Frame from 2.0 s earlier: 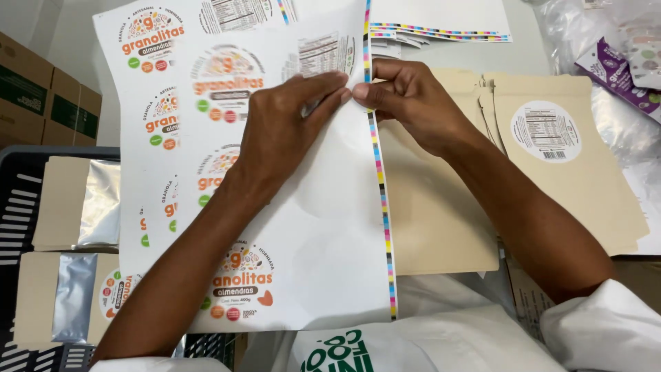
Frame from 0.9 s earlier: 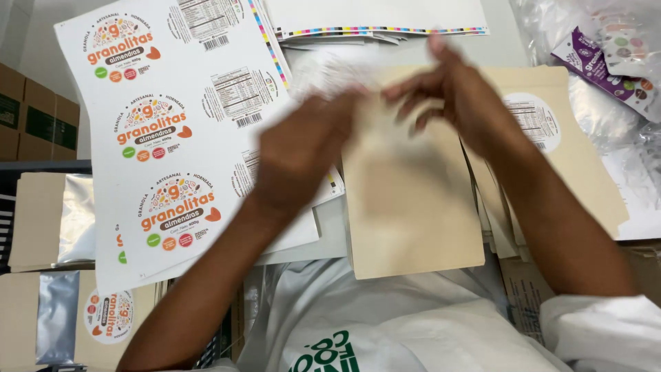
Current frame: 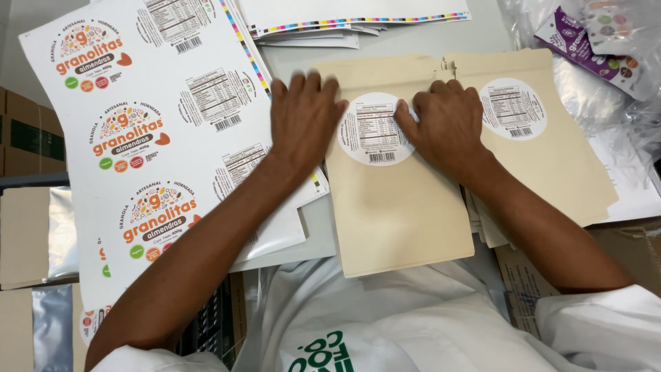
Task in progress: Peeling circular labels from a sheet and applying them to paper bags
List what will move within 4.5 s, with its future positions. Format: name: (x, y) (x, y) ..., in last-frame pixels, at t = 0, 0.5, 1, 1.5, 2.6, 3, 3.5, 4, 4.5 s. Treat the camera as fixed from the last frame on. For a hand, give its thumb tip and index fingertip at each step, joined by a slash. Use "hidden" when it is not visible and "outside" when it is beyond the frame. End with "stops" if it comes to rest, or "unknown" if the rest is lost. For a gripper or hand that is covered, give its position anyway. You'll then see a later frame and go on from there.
white granolitas label sheet: (170, 124) (170, 124) (179, 127) (189, 135) (204, 130) (174, 144) (155, 156) stops
round nutrition label: (377, 129) (377, 132) (511, 80) (499, 105) stops
round nutrition label: (243, 172) (243, 172) (240, 170) (271, 184) (267, 185) (133, 134) (380, 152) (378, 132) (376, 135)
round nutrition label: (217, 98) (217, 98) (220, 101) (236, 110) (252, 113) (218, 111) (199, 125) stops
round nutrition label: (176, 21) (176, 21) (177, 30) (197, 38) (224, 41) (166, 44) (143, 55) stops
tan paper bag: (398, 167) (400, 169) (524, 113) (521, 139) stops
left hand: (343, 103)/(334, 94) (335, 98)/(329, 76) (316, 206)/(295, 151) (326, 209)/(320, 197) (269, 196)/(274, 199) (90, 143)/(110, 148) (339, 130)/(329, 149) (345, 106)/(337, 94) (333, 101)/(334, 83)
right hand: (402, 105)/(421, 116) (397, 191)/(390, 145) (560, 108)/(571, 97) (329, 187)/(317, 186) (311, 205)/(299, 199) (326, 188)/(325, 178) (415, 124)/(424, 155) (409, 113)/(427, 132) (390, 191)/(385, 147)

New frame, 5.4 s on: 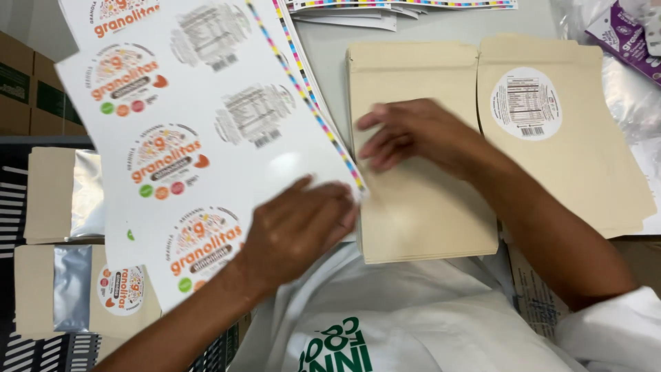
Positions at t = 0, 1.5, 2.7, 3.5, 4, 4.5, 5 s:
white granolitas label sheet: (207, 139) (237, 153) (237, 153) (278, 166) (300, 166) (358, 58) (404, 1)
round nutrition label: (255, 115) (415, 134) (434, 107) (539, 110) stops
round nutrition label: (211, 35) (249, 41) (249, 41) (316, 56) (337, 46) (154, 4) (343, 34)
tan paper bag: (423, 155) (423, 155) (438, 147) (575, 141) stops
left hand: (360, 212)/(349, 209) (377, 104)/(363, 121) (384, 68)/(368, 44) (440, 192)/(417, 173) (365, 87)/(369, 71) outside/(67, 12) (349, 80)/(344, 71)
right hand: (378, 113)/(364, 128) (449, 106)/(443, 131) (492, 138)/(505, 140) (350, 75)/(343, 81) (380, 86)/(364, 71) (488, 6)/(495, 4) (456, 12)/(426, 58)

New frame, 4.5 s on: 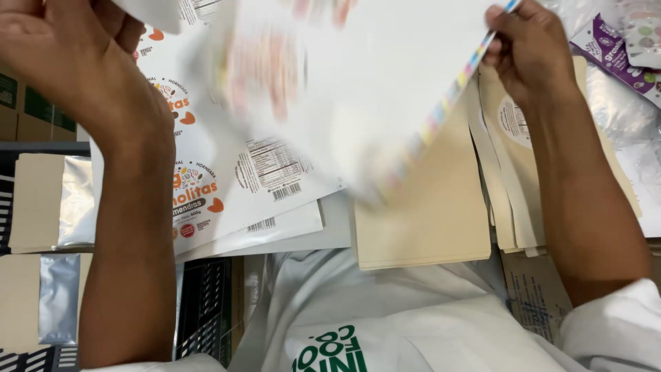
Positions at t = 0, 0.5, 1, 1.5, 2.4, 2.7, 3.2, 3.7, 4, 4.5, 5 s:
white granolitas label sheet: (356, 67) (405, 13) stops
white granolitas label sheet: (212, 134) (212, 134) (212, 134) (212, 134) (203, 106) (216, 108) (225, 111) (238, 109) (229, 121) stops
round nutrition label: (155, 12) (344, 45) (413, 124) (404, 118) (531, 98) (527, 108) stops
round nutrition label: (274, 167) (274, 167) (274, 167) (274, 167) (269, 157) (292, 162) (300, 163) (193, 112) (372, 163) (418, 126) (402, 122)
round nutrition label: hidden (247, 82) (247, 82) (247, 82) (250, 84) (261, 87) (271, 90) (278, 85) (278, 100) stops
tan paper bag: (429, 191) (429, 191) (429, 191) (429, 191) (541, 136) (550, 145) stops
left hand: outside/(70, 19) (348, 89)/(343, 79) (379, 93)/(365, 111) (362, 82)/(353, 52) (330, 201)/(322, 167) (345, 191)/(344, 187) (328, 185)/(327, 181) (144, 104)/(151, 123) (374, 205)/(383, 175) (375, 98)/(360, 118) (365, 88)/(360, 64)
right hand: (481, 18)/(487, 16) (451, 24)/(422, 68) (446, 97)/(448, 122) (419, 109)/(435, 91) (590, 109)/(612, 95) (392, 153)/(373, 176) (339, 181)/(324, 174) (360, 197)/(350, 189) (422, 138)/(402, 169) (457, 108)/(459, 131) (405, 128)/(409, 94)

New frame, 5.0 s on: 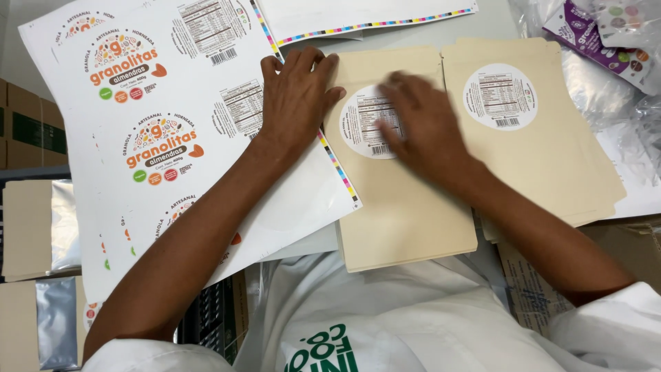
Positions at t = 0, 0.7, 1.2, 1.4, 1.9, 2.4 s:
white granolitas label sheet: (205, 132) (205, 132) (205, 138) (218, 152) (213, 163) (207, 164)
round nutrition label: (374, 122) (443, 102) (486, 110) stops
round nutrition label: (242, 110) (242, 110) (249, 119) (263, 134) (256, 135) (165, 78)
tan paper bag: (400, 160) (456, 136) (513, 139) stops
left hand: (340, 89)/(332, 66) (350, 116)/(335, 96) (377, 207)/(350, 192) (398, 229)/(375, 202) (285, 151)/(284, 149) (141, 105)/(156, 103)
right hand: (382, 126)/(383, 93) (515, 114)/(524, 114) (378, 117)/(372, 113) (323, 141)/(320, 145) (301, 152)/(297, 153) (326, 123)/(319, 137)

